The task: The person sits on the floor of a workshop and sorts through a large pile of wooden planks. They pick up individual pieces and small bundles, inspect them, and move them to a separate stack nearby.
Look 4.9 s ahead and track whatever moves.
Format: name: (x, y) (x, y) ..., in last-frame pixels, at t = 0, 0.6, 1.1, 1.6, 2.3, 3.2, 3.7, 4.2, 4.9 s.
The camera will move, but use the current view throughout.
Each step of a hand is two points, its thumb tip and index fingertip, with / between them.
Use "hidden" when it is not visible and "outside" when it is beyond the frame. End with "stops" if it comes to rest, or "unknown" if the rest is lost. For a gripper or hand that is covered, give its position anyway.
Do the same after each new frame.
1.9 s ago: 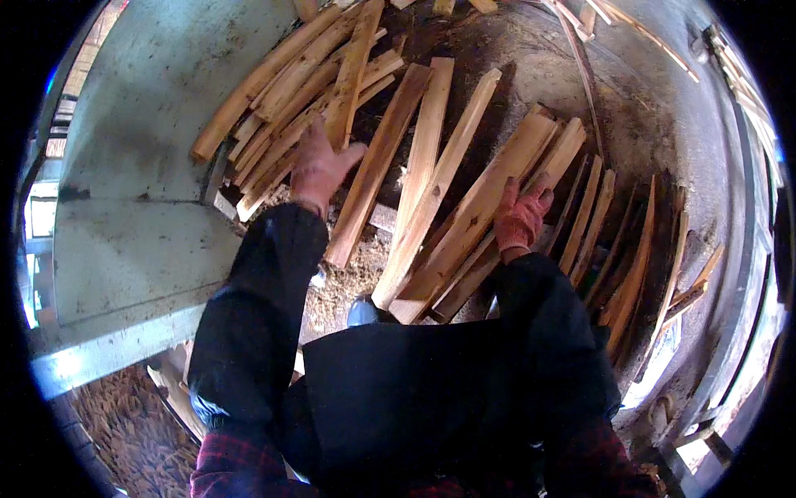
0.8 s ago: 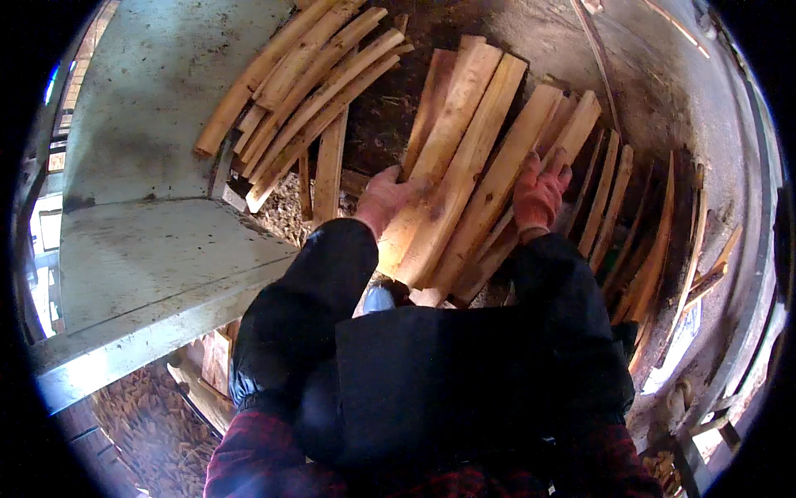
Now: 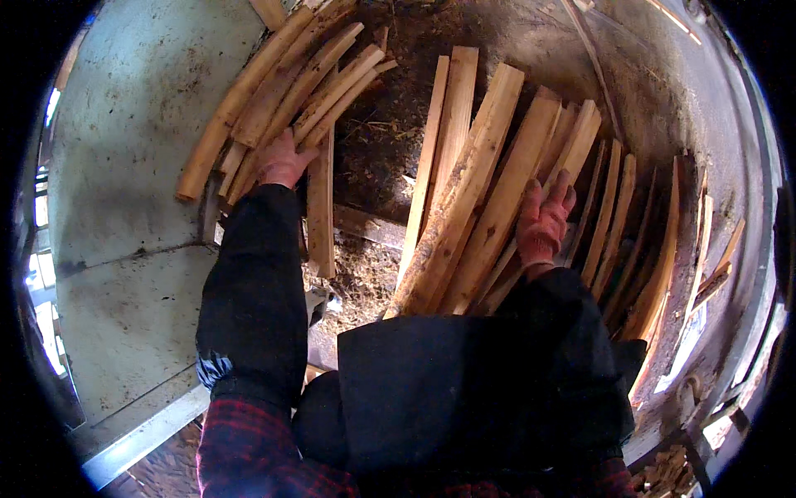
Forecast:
wide pale plank: (318, 112) (355, 161) (363, 147) (450, 146) (486, 183) stops
thick pale plank: (305, 81) (320, 108) (295, 109) (295, 109) (319, 130) (439, 144) (461, 121) stops
bunch of thin pale and dark bark strips: hidden hidden hidden hidden hidden hidden (340, 90) (390, 81) (390, 75)
left hand: (317, 152)/(288, 129) (336, 152)/(303, 123) (360, 188)/(335, 163) (454, 198)/(415, 142) (311, 158)/(290, 127) (311, 110)/(285, 79) (310, 151)/(309, 137) (353, 110)/(344, 69) (362, 118)/(352, 68)

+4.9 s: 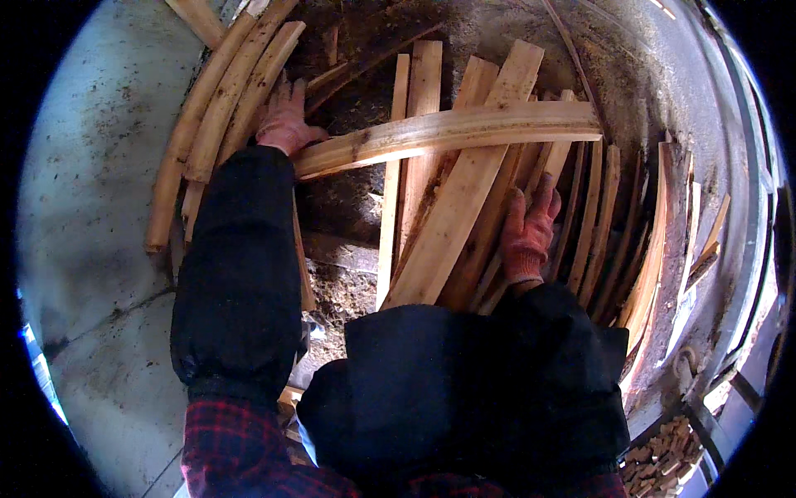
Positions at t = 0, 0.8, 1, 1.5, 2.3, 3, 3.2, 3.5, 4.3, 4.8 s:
bunch of thin pale and dark bark strips: (342, 81) (247, 87) (258, 119) (358, 138) (403, 381) outside outside (317, 491) hidden (726, 296)
left hand: (317, 131)/(300, 78) (285, 73)/(273, 16) unknown
right hand: (514, 192)/(549, 173) (507, 187)/(541, 169) (507, 184)/(541, 168) (509, 184)/(544, 167) (510, 150)/(535, 136) (508, 140)/(529, 122) (491, 161)/(514, 139) (528, 171)/(544, 142) (632, 329)/(618, 262) (714, 404)/(748, 328)

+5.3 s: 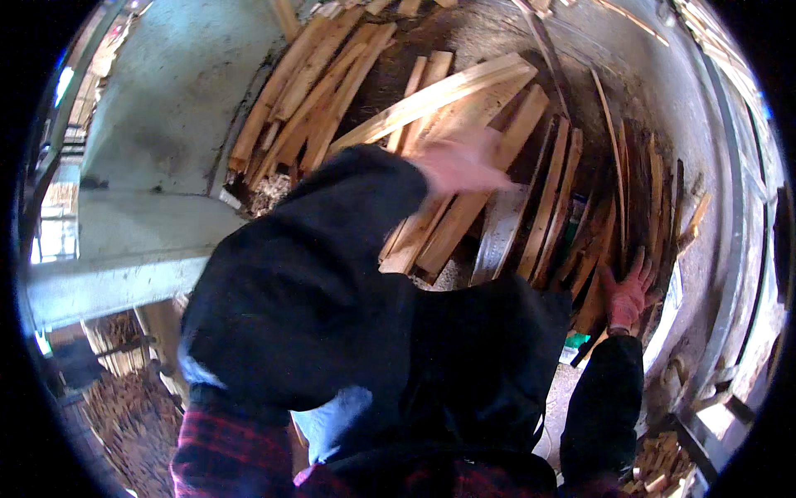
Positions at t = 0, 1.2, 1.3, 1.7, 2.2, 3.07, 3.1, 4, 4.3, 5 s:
squared light plank: (342, 97) (342, 86) (337, 86) (401, 110) stops
thin narrow wood strip: hidden (296, 87) (296, 87) (296, 87) (316, 94) (565, 165) (565, 165) hidden hidden hidden
pair of broad knotty planks: (311, 68) (311, 68) (311, 68) (311, 68) (311, 68) (311, 68) (311, 68) (310, 64) (324, 77) (322, 87)
left hand: (507, 185)/(494, 142) (344, 133)/(332, 119) (340, 122)/(339, 111) (337, 113)/(307, 101) (319, 119)/(305, 106) (562, 161)/(551, 126) (556, 156)/(543, 117) (298, 108)/(282, 102) (297, 141)/(292, 135) (325, 121)/(305, 103)
right hand: (605, 266)/(643, 249) (448, 173)/(486, 153) (447, 171)/(482, 153) (450, 167)/(483, 151) (456, 173)/(488, 156) (435, 205)/(463, 184) (439, 207)/(467, 186) (444, 187)/(481, 170) stops

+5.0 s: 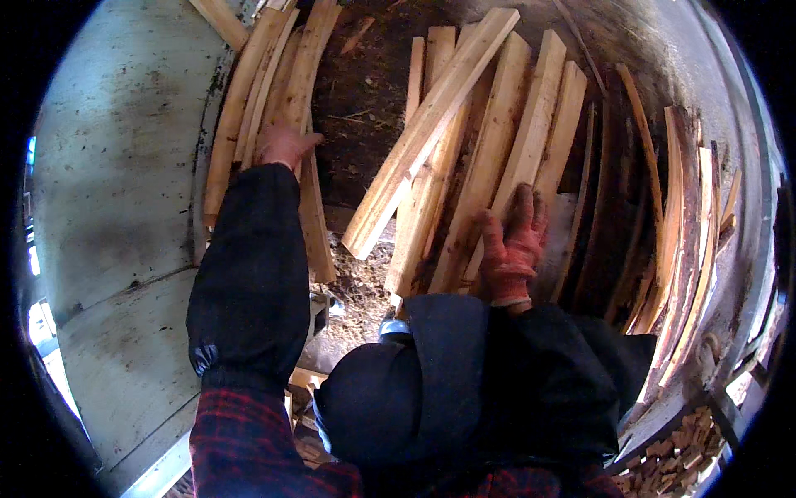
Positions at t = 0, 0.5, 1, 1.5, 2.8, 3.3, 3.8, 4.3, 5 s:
pair of broad knotty planks: (298, 100) (314, 117) (428, 163) (442, 160) stops
slim pale board: hidden hidden (244, 146) (274, 131) (402, 137) stops
bunch of thin bark-edged strips: hidden hidden hidden hidden (294, 134) (254, 132) (286, 92) (579, 136) (628, 186)
pair of light planks: hidden hidden hidden hidden (272, 86) (272, 86) (272, 86) (272, 86) (275, 106)
left hand: (312, 137)/(282, 119) (339, 137)/(321, 137) (397, 213)/(349, 174) (289, 169)/(245, 146) (303, 154)/(279, 145) (264, 150)/(255, 136) (298, 108)/(292, 102) (610, 187)/(610, 151) (284, 146)/(256, 143)
right hand: (483, 217)/(524, 188) (483, 218)/(525, 188) (476, 217)/(510, 187) (499, 217)/(532, 190) (497, 216)/(529, 189) (498, 217)/(531, 188) (485, 218)/(524, 188) (556, 215)/(573, 135) (482, 210)/(528, 178)

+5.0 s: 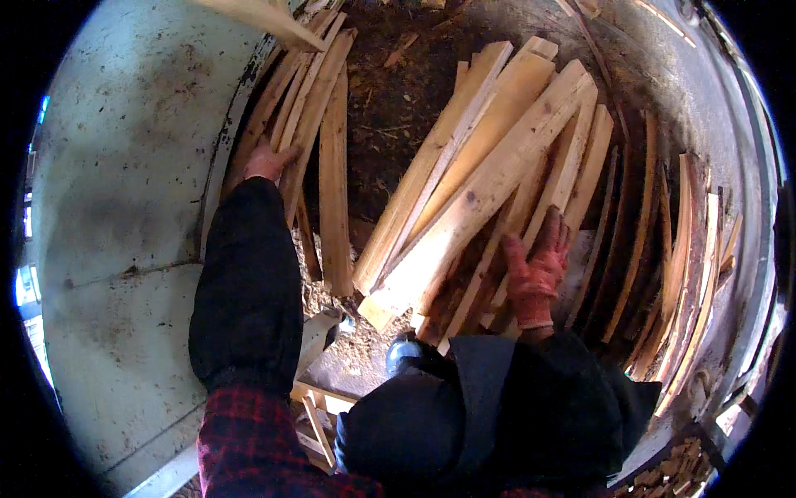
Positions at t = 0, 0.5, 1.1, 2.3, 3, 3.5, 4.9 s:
thick pale plank: (560, 181) (560, 181) (560, 181) (560, 181) (560, 181) (560, 181) (590, 200)
pair of broad knotty planks: (473, 193) (473, 193) (473, 193) (473, 193) (473, 193) (473, 193) (533, 200)
pair of light planks: (296, 106) (323, 115) (416, 186) (521, 209) (521, 209) (521, 209) (563, 206)
broad brown plank: hidden hidden (366, 144) (468, 161) (462, 172) (462, 172) (477, 186)
bunch of long narrow slats: hidden (293, 112) (293, 112) (293, 112) (331, 128) (352, 117) (430, 176)
left hand: (300, 149)/(270, 142) (320, 134)/(318, 134) (399, 260)/(382, 232) (454, 146)/(420, 113) (337, 140)/(311, 114) (362, 148)/(339, 133) (405, 129)/(418, 139)
right hand: (505, 238)/(552, 210) (501, 237)/(548, 209) (515, 230)/(551, 206) (541, 192)/(582, 180) (560, 202)/(592, 191) (542, 192)/(576, 180) (592, 204)/(569, 208)

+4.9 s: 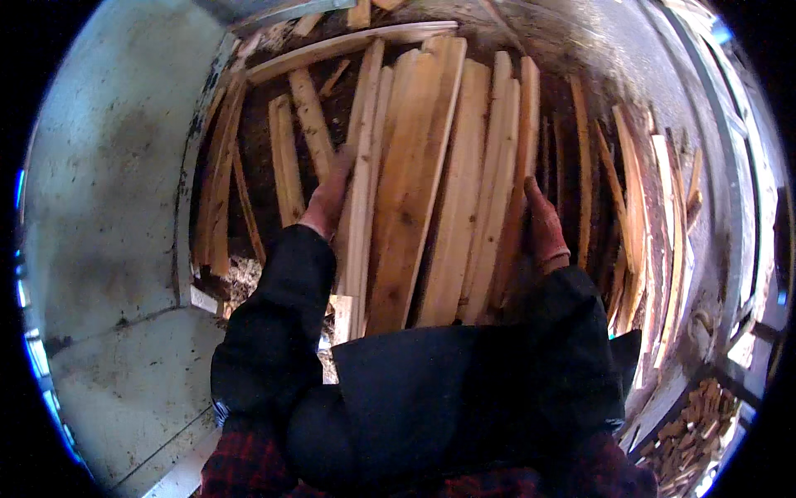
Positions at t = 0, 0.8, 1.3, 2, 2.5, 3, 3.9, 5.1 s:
thick pale plank: (516, 174) (530, 192) (536, 214) (735, 363) hidden hidden hidden outside
pair of broad knotty planks: (458, 187) (482, 207) (486, 226) (717, 388) hidden hidden hidden outside
pair of light planks: (493, 187) (505, 167) (512, 182) (752, 334) hidden hidden hidden hidden
broad brown plank: (408, 187) (429, 190) (428, 213) hidden hidden hidden hidden hidden
bunch of long narrow slats: (359, 187) (381, 201) (375, 220) (615, 497) hidden hidden hidden outside
right hand: (531, 180)/(513, 190) (534, 190)/(502, 198) (548, 218)/(508, 208) (689, 297)/(654, 275) unknown

